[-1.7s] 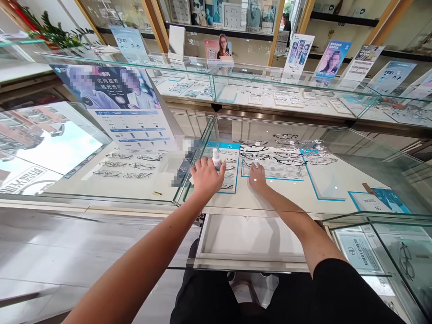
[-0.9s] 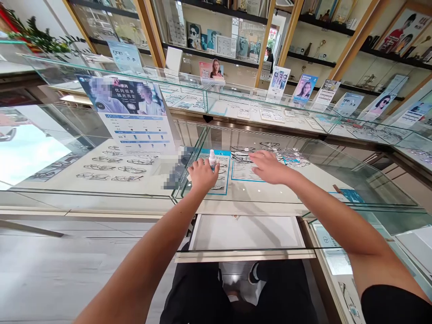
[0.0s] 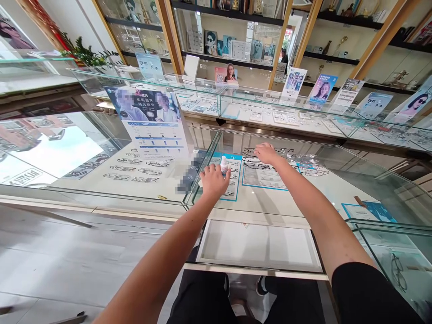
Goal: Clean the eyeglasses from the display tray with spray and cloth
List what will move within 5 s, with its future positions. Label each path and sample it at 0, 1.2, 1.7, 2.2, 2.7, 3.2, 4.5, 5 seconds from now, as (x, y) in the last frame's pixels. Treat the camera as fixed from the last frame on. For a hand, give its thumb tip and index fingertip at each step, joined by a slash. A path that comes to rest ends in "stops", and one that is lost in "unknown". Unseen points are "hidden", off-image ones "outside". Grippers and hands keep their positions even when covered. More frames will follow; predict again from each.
small white spray bottle: (224, 167) (221, 166) (220, 168) (221, 167) (222, 165) (222, 164) (199, 159) (180, 165)
thin dark-framed eyeglasses: hidden (255, 177) (255, 175) (256, 173) (242, 229) (256, 145) stops
left hand: (228, 170)/(220, 171) (227, 170)/(220, 170) (226, 171)/(218, 171) (227, 170)/(219, 170) (228, 169)/(220, 169) (228, 169)/(220, 170) (208, 164)/(202, 166) (189, 171)/(182, 173)
right hand: (255, 151)/(254, 154) (249, 180)/(252, 174) unknown

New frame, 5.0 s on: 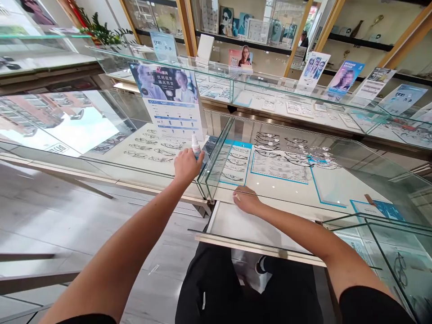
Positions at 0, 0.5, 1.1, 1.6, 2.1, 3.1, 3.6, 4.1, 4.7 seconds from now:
black half-rim eyeglasses: (233, 177) (233, 177) (231, 175) (227, 208) (230, 167) (233, 149) stops
right hand: (234, 197)/(233, 197) (232, 177)/(233, 175) (234, 175)/(233, 177) (235, 208)/(236, 208) (238, 169)/(240, 173) (239, 152)/(239, 155) (240, 143)/(241, 145) (241, 149)/(241, 151) (240, 146)/(239, 150)

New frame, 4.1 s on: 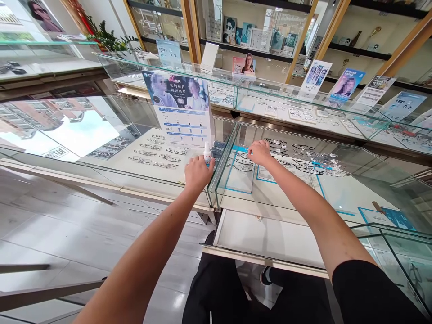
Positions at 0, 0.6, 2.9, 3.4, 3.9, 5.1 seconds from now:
dark metal-framed eyeglasses: hidden hidden (242, 168) (241, 169) (240, 173) (249, 142)
right hand: (249, 155)/(249, 158) (248, 153)/(247, 156) (240, 168)/(242, 162) (241, 169)/(243, 169) (242, 175)/(243, 176) (255, 147)/(257, 149)

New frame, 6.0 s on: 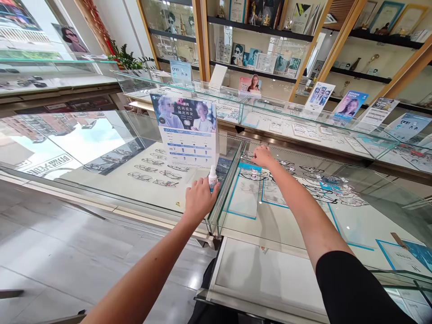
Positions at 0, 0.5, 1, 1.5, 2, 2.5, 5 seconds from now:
small white spray bottle: (213, 178) (213, 178) (212, 177) (213, 177) (215, 175) (219, 183) (217, 188)
white display case drawer: (270, 279) (270, 279) (270, 279) (270, 279) (277, 281) (289, 283) (293, 245)
left hand: (218, 183)/(210, 186) (218, 183)/(210, 186) (218, 183)/(210, 186) (219, 182)/(211, 185) (222, 183)/(211, 181) (230, 191)/(218, 193) unknown
right hand: (253, 159)/(255, 161) (255, 160)/(256, 160) (254, 162)/(254, 159) (256, 164)/(255, 163) outside/(301, 279) (337, 303)/(344, 254) (351, 216)/(341, 208)

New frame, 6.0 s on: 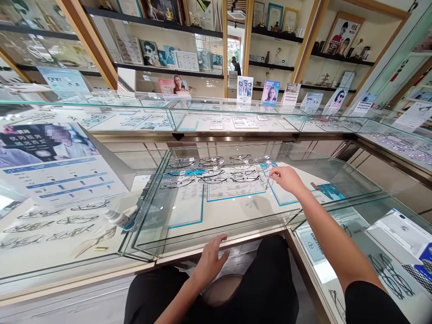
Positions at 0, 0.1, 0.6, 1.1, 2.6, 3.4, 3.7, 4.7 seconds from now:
clear pinkish-framed eyeglasses: (268, 176) (262, 179) (218, 157) (218, 167) (215, 167) (224, 163) (235, 155) (213, 166)
left hand: (228, 255)/(230, 240) (231, 257)/(232, 246) (213, 162)/(216, 164) (218, 167)/(217, 169) (210, 163)/(211, 168) (205, 161)/(203, 165) (208, 165)/(207, 166) (195, 159)/(198, 160)
right hand: (275, 175)/(270, 179) (268, 176)/(262, 180) (224, 161)/(217, 161) (221, 163)/(217, 164) (218, 167)/(220, 169) (230, 156)/(232, 157) (238, 151)/(240, 153) (217, 169)/(219, 175)

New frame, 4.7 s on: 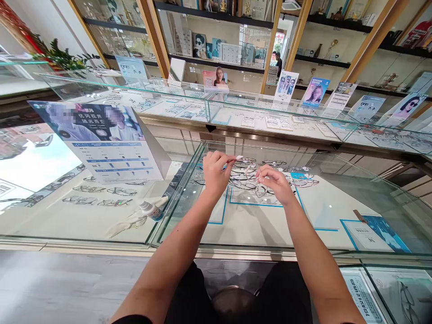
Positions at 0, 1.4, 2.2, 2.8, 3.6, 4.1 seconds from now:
small white spray bottle: (152, 211) (184, 183) (237, 174) (245, 182) (170, 167) (108, 196)
clear pinkish-framed eyeglasses: (251, 171) (272, 169) (250, 171) (259, 167) (268, 166) (267, 169)
left hand: (233, 159)/(236, 161) (163, 162)/(188, 189) (242, 162)/(237, 182) (252, 170)/(242, 191) (179, 171)/(180, 169) (119, 196)/(114, 191)
right hand: (259, 178)/(259, 184) (274, 175)/(274, 174) (254, 175)/(253, 180) (263, 169)/(261, 173) (272, 166)/(270, 169) (270, 169)/(268, 171)

